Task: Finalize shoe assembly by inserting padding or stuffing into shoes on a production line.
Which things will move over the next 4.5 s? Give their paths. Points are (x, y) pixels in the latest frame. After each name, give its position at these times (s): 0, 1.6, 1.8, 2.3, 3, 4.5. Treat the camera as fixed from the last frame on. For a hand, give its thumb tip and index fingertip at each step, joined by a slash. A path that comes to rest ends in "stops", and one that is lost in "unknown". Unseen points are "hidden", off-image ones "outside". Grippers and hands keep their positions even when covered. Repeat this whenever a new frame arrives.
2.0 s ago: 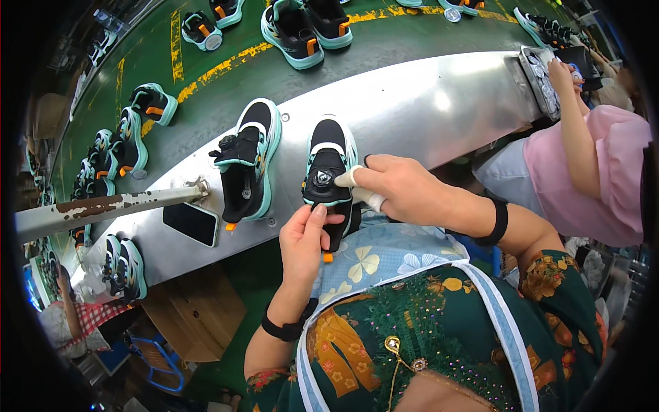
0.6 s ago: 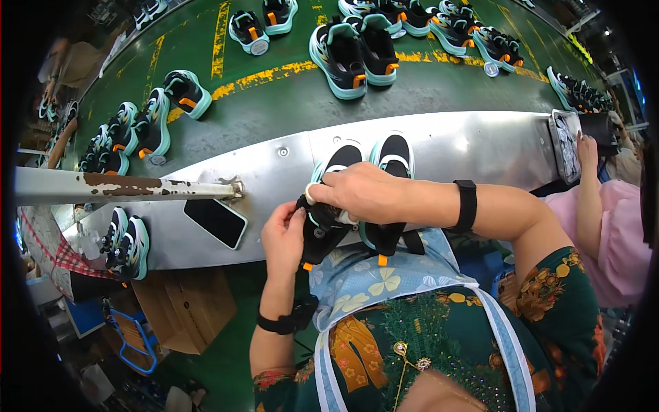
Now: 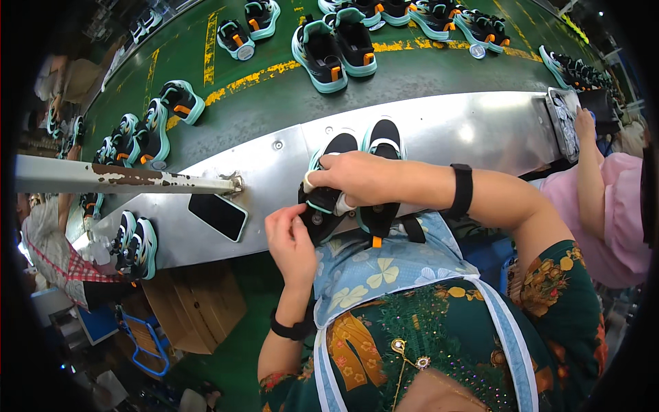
black and mint sneaker (left shoe): (329, 192) (357, 194) (359, 191) (372, 185) (375, 191) (359, 206)
black and mint sneaker (right shoe): (381, 180) (388, 176) (389, 176) (398, 171) (398, 177) (396, 192)
left hand: (300, 218)/(302, 208) (365, 211)/(366, 190) (368, 205)/(371, 184) (376, 200)/(376, 182) (378, 197)/(376, 169) (366, 221)/(367, 202)
right hand: (342, 205)/(310, 186) (398, 183)/(399, 161) (398, 182)/(396, 160) (406, 178)/(407, 160) (401, 181)/(396, 161) (361, 179)/(348, 171)

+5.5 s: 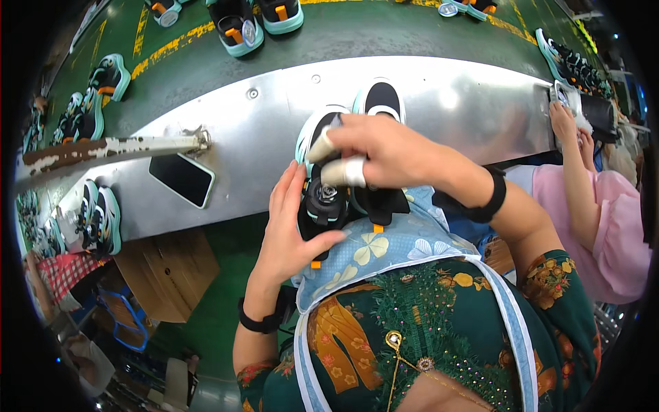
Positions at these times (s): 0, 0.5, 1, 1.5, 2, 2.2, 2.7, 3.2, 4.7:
black and mint sneaker (left shoe): (324, 183) (327, 179) (329, 193) (337, 192) (326, 166) (320, 157) (239, 33) outside outside
black and mint sneaker (right shoe): (381, 154) (381, 154) (381, 154) (381, 154) (381, 154) (394, 168) (220, 12) outside outside
black and mint sneaker (left shoe): (235, 23) (235, 23) (235, 23) (235, 23) (235, 23) (235, 23) outside (329, 131) (348, 148)
black and mint sneaker (right shoe): (280, 12) (280, 12) (280, 12) (280, 12) (280, 12) (280, 12) outside (401, 121) (439, 161)
left hand: (341, 228)/(308, 165) (342, 202)/(309, 151) (345, 212)/(307, 162) (350, 221)/(307, 176) (362, 249)/(377, 215) (359, 245)/(358, 221) (132, 185)/(135, 143) outside (323, 174)/(318, 159)
right hand: (336, 174)/(318, 153) (348, 201)/(332, 178) (345, 202)/(338, 187) (349, 201)/(336, 195) (413, 203)/(377, 161) (366, 102)/(340, 69) outside (405, 237)/(376, 207) (399, 133)/(355, 88)

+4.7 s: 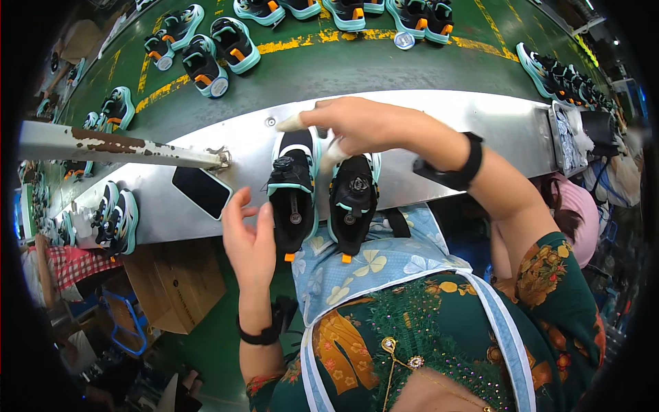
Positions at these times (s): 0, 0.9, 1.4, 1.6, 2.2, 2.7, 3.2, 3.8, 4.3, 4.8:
black and mint sneaker (left shoe): (293, 187) (302, 188) (315, 200) (321, 199) (322, 197) (331, 191) (337, 187) (318, 187) (318, 187) (319, 199)
black and mint sneaker (right shoe): (353, 194) (353, 194) (364, 186) (368, 184) (368, 178) (383, 173) (384, 168) (374, 173) (369, 176) (373, 184)
left hand: (272, 207)/(271, 196) (331, 231)/(319, 215) (324, 195)/(322, 184) (332, 205)/(333, 188) (335, 202)/(335, 181) (338, 204)/(341, 183) (336, 193)/(340, 180) (368, 194)/(377, 203) (365, 200)/(375, 200) (325, 196)/(316, 181)
right hand: (328, 174)/(293, 141) (335, 181)/(316, 160) (360, 199)/(359, 173) (367, 191)/(366, 168) (365, 182)/(366, 161) (372, 183)/(382, 164) (371, 180)/(373, 160) (376, 171)/(356, 153) (364, 193)/(355, 168) (357, 165)/(353, 151)

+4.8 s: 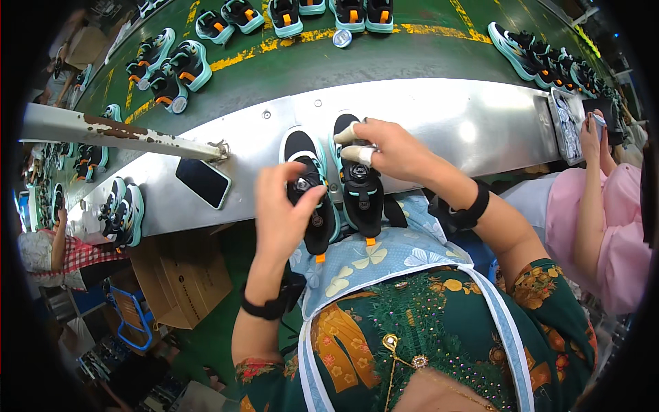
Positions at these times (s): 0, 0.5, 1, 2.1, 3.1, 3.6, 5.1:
black and mint sneaker (left shoe): (309, 191) (309, 196) (307, 198) (311, 205) (314, 200) (318, 202) outside
black and mint sneaker (right shoe): (358, 175) (352, 171) (344, 174) (353, 166) (353, 166) (353, 166) outside
left hand: (315, 188)/(306, 173) (319, 209)/(327, 181) (319, 211)/(318, 176) (322, 217)/(325, 187) (337, 225)/(304, 177) (333, 225)/(311, 179) outside
right hand: (347, 156)/(344, 142) (344, 149)/(340, 145) (344, 148)/(336, 143) (325, 171)/(316, 162) (307, 223)/(299, 199) (340, 221)/(303, 209) (461, 139)/(455, 124)

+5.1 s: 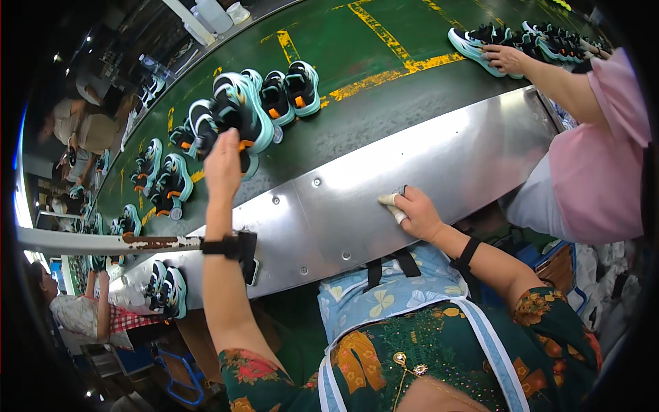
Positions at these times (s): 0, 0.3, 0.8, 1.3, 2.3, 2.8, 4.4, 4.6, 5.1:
black and mint sneaker (left shoe): (209, 131) (212, 145) (210, 194) (210, 183) (218, 164) (201, 166) (325, 71) (330, 67) (357, 67)
black and mint sneaker (right shoe): (243, 113) (247, 119) (238, 132) (238, 132) (238, 132) (226, 138) (376, 60) (375, 56) (389, 64)
left hand: (229, 141)/(233, 139) (262, 155)/(254, 151) (301, 231)/(284, 214) (226, 184)/(205, 192) (280, 188)/(277, 178) (245, 173)/(234, 164) (368, 76)/(358, 70) (383, 74)/(371, 69) (361, 96)/(367, 81)
right hand: (395, 209)/(383, 201) (395, 207)/(384, 197) (394, 211)/(382, 201) (396, 208)/(386, 199) (402, 206)/(387, 196) (398, 203)/(384, 193) (424, 185)/(416, 175) (429, 184)/(426, 177) (440, 183)/(431, 172)

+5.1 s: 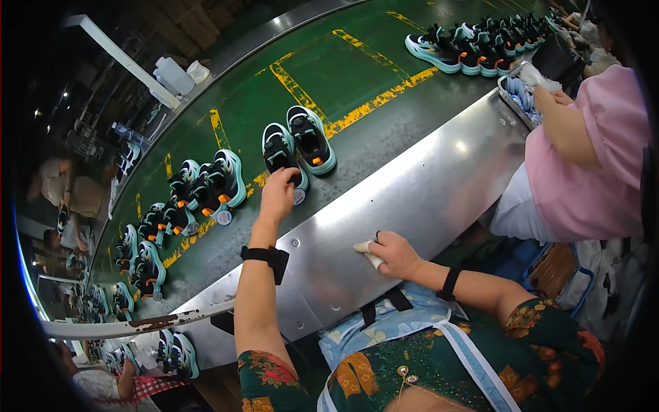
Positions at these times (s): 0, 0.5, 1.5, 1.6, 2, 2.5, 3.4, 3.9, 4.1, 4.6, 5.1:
black and mint sneaker (left shoe): (281, 157) (280, 172) stops
left hand: (291, 184)/(294, 168) (295, 240)/(280, 227) (306, 242)/(293, 232) unknown
right hand: (375, 257)/(363, 250) (377, 252)/(363, 246) (389, 253)/(379, 246) (390, 252)/(380, 245) (393, 250)/(383, 243) (405, 243)/(393, 236) (404, 235)/(394, 229) stops

